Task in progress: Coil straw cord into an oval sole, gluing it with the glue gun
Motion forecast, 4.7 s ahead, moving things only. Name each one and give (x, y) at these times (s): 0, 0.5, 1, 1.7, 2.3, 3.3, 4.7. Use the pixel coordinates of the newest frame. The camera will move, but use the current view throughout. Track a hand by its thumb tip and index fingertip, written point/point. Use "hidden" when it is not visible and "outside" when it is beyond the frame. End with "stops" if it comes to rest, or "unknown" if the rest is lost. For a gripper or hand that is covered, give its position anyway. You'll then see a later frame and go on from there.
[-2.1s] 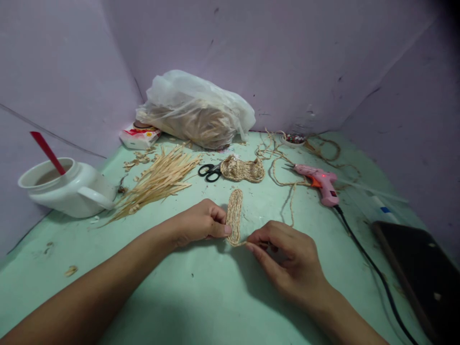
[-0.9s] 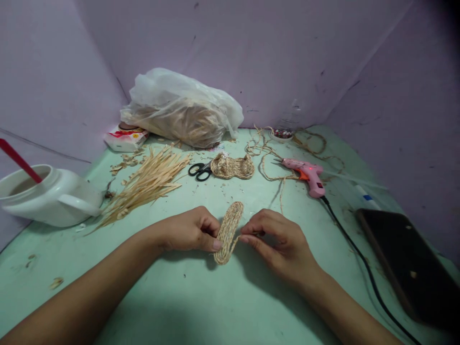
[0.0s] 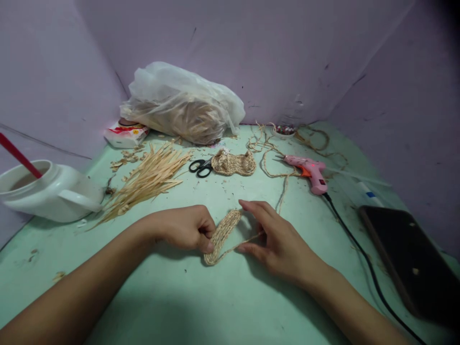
oval coiled straw sole: (222, 236) (227, 239) (228, 238) (232, 235) (233, 235) stops
left hand: (210, 252)/(200, 251) (214, 237)/(206, 232) (216, 257)/(219, 243) (214, 247)/(221, 239) (230, 244)/(229, 235) (225, 239)/(226, 233) (224, 239)/(226, 236)
right hand: (241, 244)/(237, 205) (242, 245)/(234, 219) (242, 243)/(237, 220) (249, 241)/(248, 227) (250, 240)/(252, 231) (258, 237)/(261, 229) (260, 233)/(260, 230)

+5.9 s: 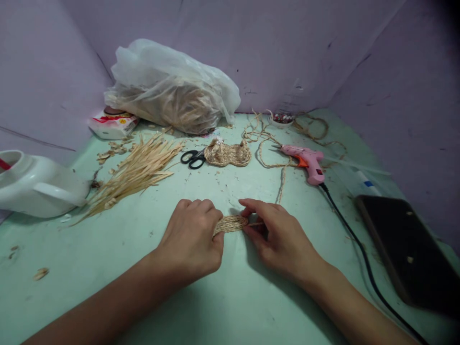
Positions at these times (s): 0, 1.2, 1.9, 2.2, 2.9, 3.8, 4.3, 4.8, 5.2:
oval coiled straw sole: (227, 224) (233, 224) (233, 225) (234, 224) (229, 228) (216, 230) (208, 232) (213, 231) (213, 230)
long twisted straw cord: (281, 184) (282, 182) (282, 183) (283, 183) (276, 182) (267, 182) (259, 187) stops
left hand: (219, 231)/(221, 229) (229, 230)/(231, 226) (227, 228)/(231, 227) (228, 229)/(231, 227) (233, 236)/(232, 225) (198, 236)/(198, 247) (204, 240)/(205, 234) (206, 236)/(210, 232) (207, 236)/(213, 234)
right hand: (251, 227)/(239, 206) (254, 228)/(252, 233) (252, 228)/(250, 230) (254, 224)/(251, 228) (258, 218)/(244, 220) (229, 235)/(224, 224) (223, 234)/(210, 214) (225, 235)/(208, 212) (223, 232)/(211, 210)

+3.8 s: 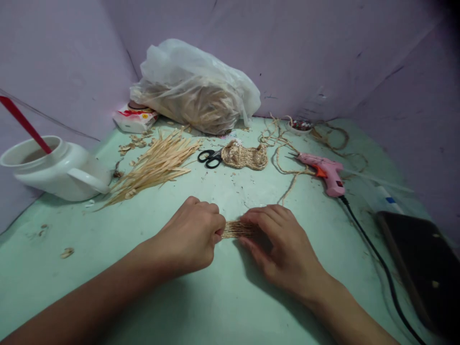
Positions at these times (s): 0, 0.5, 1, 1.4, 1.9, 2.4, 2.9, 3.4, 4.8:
long twisted straw cord: (289, 188) (281, 192) (283, 190) (284, 192) (285, 192) (284, 189) (285, 189) (282, 191) (288, 190)
left hand: (214, 234)/(214, 245) (220, 239)/(220, 233) (222, 235)/(225, 231) (222, 235)/(227, 233) (223, 235)/(227, 232) (224, 235)/(224, 235) (224, 234)/(225, 234) (223, 232)/(226, 233) (229, 230)/(230, 227)
right hand: (245, 236)/(241, 225) (239, 234)/(228, 214) (241, 235)/(226, 211) (239, 233)/(229, 209) (240, 237)/(228, 212) (243, 229)/(232, 231) (241, 233)/(233, 219) (241, 232)/(231, 210) (242, 236)/(233, 209)

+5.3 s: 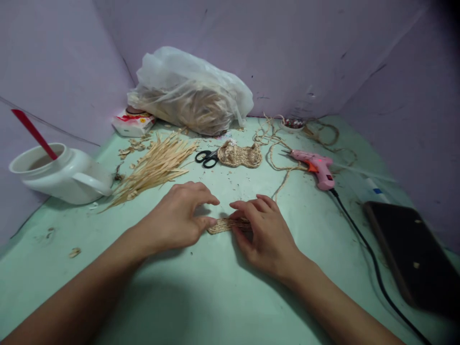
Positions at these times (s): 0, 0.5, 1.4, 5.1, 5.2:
oval coiled straw sole: (225, 225) (227, 225) (241, 225) hidden (209, 185)
pink glue gun: (317, 165) (317, 165) (317, 165) (304, 208) (295, 210)
long twisted straw cord: (282, 183) (280, 185) (288, 185) hidden (275, 173)
left hand: (217, 219)/(221, 209) (223, 228)/(224, 229) (223, 223)/(229, 223) unknown
right hand: (237, 227)/(229, 209) (237, 227)/(227, 208) (265, 232)/(257, 226) (285, 226)/(273, 219) (280, 231)/(269, 222)

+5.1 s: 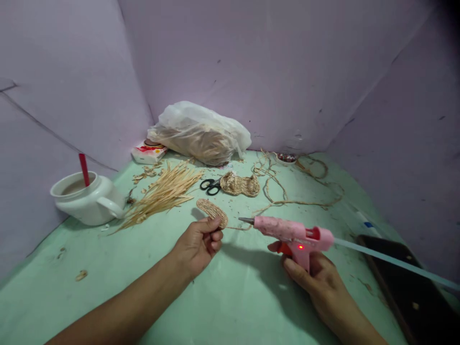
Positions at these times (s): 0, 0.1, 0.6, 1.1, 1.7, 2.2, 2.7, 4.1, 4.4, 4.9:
oval coiled straw sole: hidden (213, 212) (213, 211) (213, 211) (215, 209) (217, 209) (219, 209) (228, 211) stops
pink glue gun: (296, 239) (289, 240) (282, 246) (282, 247) (282, 244) (283, 243) (283, 242) (288, 239) stops
right hand: (281, 256)/(272, 248) (278, 260)/(268, 252) (273, 262)/(266, 253) (272, 262)/(268, 260) (272, 259)/(269, 259) (273, 259)/(270, 260) (274, 258)/(269, 257) (287, 254)/(275, 264) (286, 253)/(277, 266) (289, 251)/(280, 265)

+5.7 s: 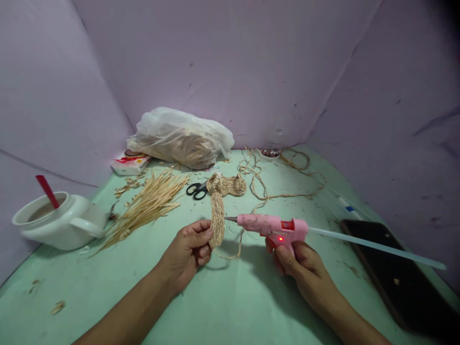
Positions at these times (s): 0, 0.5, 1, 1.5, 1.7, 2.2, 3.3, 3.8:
oval coiled straw sole: (217, 219) (219, 222) (222, 224) (223, 226) (224, 228) (226, 231) (229, 234) (231, 237)
pink glue gun: (277, 230) (278, 228) (281, 226) (283, 224) (284, 223) (287, 222) (290, 221) (286, 216)
long twisted straw cord: (259, 205) (260, 205) (261, 205) (263, 204) (264, 199) stops
left hand: (219, 233)/(216, 229) (222, 234)/(217, 231) (223, 236)/(218, 234) (225, 239)/(219, 235) (226, 240)/(221, 236) (227, 244)/(223, 240) (229, 246)/(226, 244) (230, 248)/(228, 246)
right hand: (276, 245)/(275, 263) (278, 242)/(276, 260) (280, 241)/(276, 255) (283, 239)/(278, 253) (284, 238)/(278, 251) (285, 236)/(281, 251) (289, 235)/(284, 250) (286, 228)/(281, 241)

